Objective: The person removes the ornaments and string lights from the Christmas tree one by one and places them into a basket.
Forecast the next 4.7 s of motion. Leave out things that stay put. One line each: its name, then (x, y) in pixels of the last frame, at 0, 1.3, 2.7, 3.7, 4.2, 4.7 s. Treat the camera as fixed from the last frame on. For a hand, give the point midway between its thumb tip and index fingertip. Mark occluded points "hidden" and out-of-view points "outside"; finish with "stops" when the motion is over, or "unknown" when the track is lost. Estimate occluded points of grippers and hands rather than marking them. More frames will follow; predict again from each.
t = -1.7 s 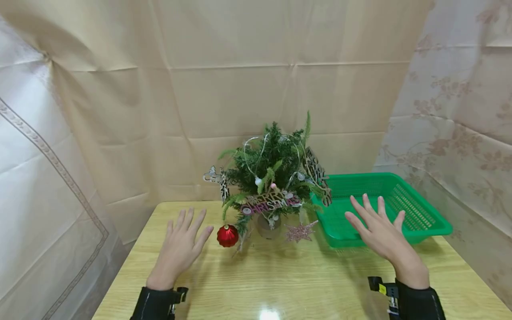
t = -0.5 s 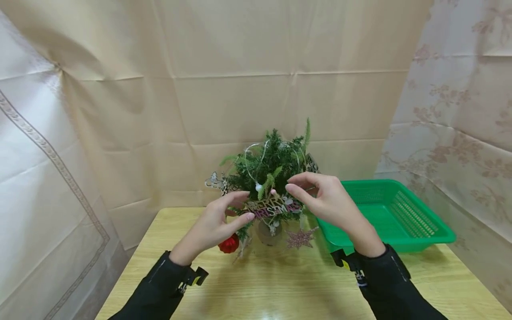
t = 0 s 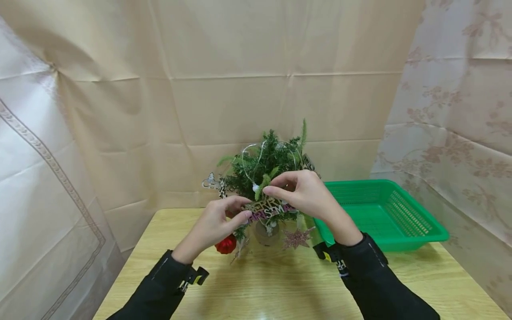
pink Merry Christmas sign ornament: (269, 209) (268, 201) (289, 211) (310, 209) (354, 185) (359, 190)
left hand: (252, 209) (251, 202) (273, 214) (290, 214) (326, 240) (343, 250)
right hand: (267, 191) (270, 180) (300, 204) (335, 205) (380, 188) (374, 187)

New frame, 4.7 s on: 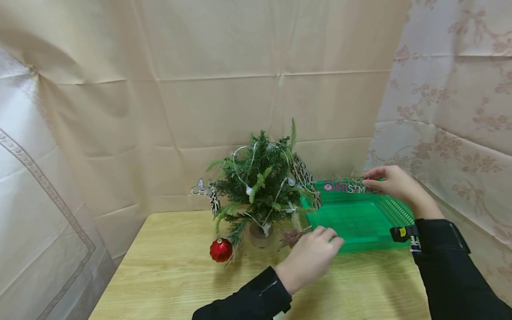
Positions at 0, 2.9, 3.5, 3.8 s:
pink Merry Christmas sign ornament: (350, 185) (358, 216) stops
left hand: (340, 245) (344, 233) (328, 213) (325, 213)
right hand: (363, 181) (360, 191) (312, 152) (298, 142)

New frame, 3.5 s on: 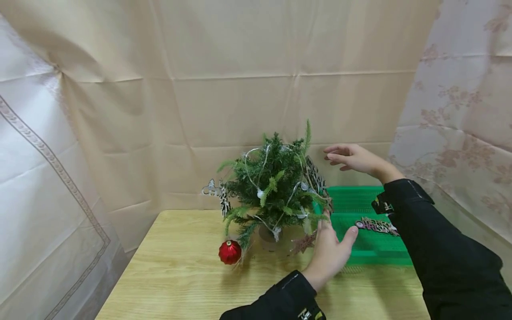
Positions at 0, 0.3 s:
right hand: (327, 155) (312, 145)

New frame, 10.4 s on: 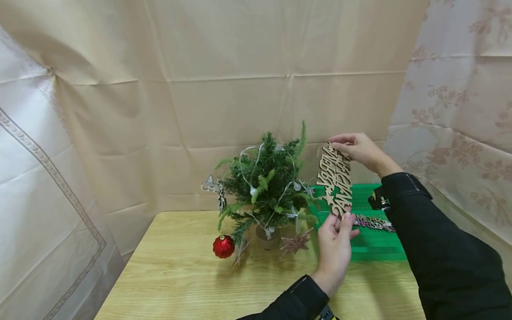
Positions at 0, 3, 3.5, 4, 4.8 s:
wooden Merry Christmas sign ornament: (336, 180) hidden hidden (373, 238) (373, 238)
left hand: (349, 211) (344, 254) (342, 254) (349, 254) (293, 243)

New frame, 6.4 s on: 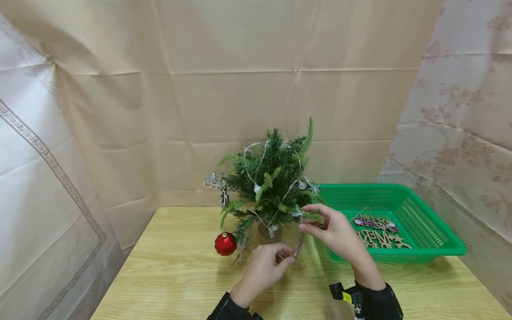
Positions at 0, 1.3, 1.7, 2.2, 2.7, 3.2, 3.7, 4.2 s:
left hand: (297, 256) (293, 246) (294, 244) (297, 244) (301, 247) (302, 249) stops
right hand: (301, 218) (308, 216) (311, 212) (317, 209) (329, 217) (327, 226) (327, 229) (329, 232)

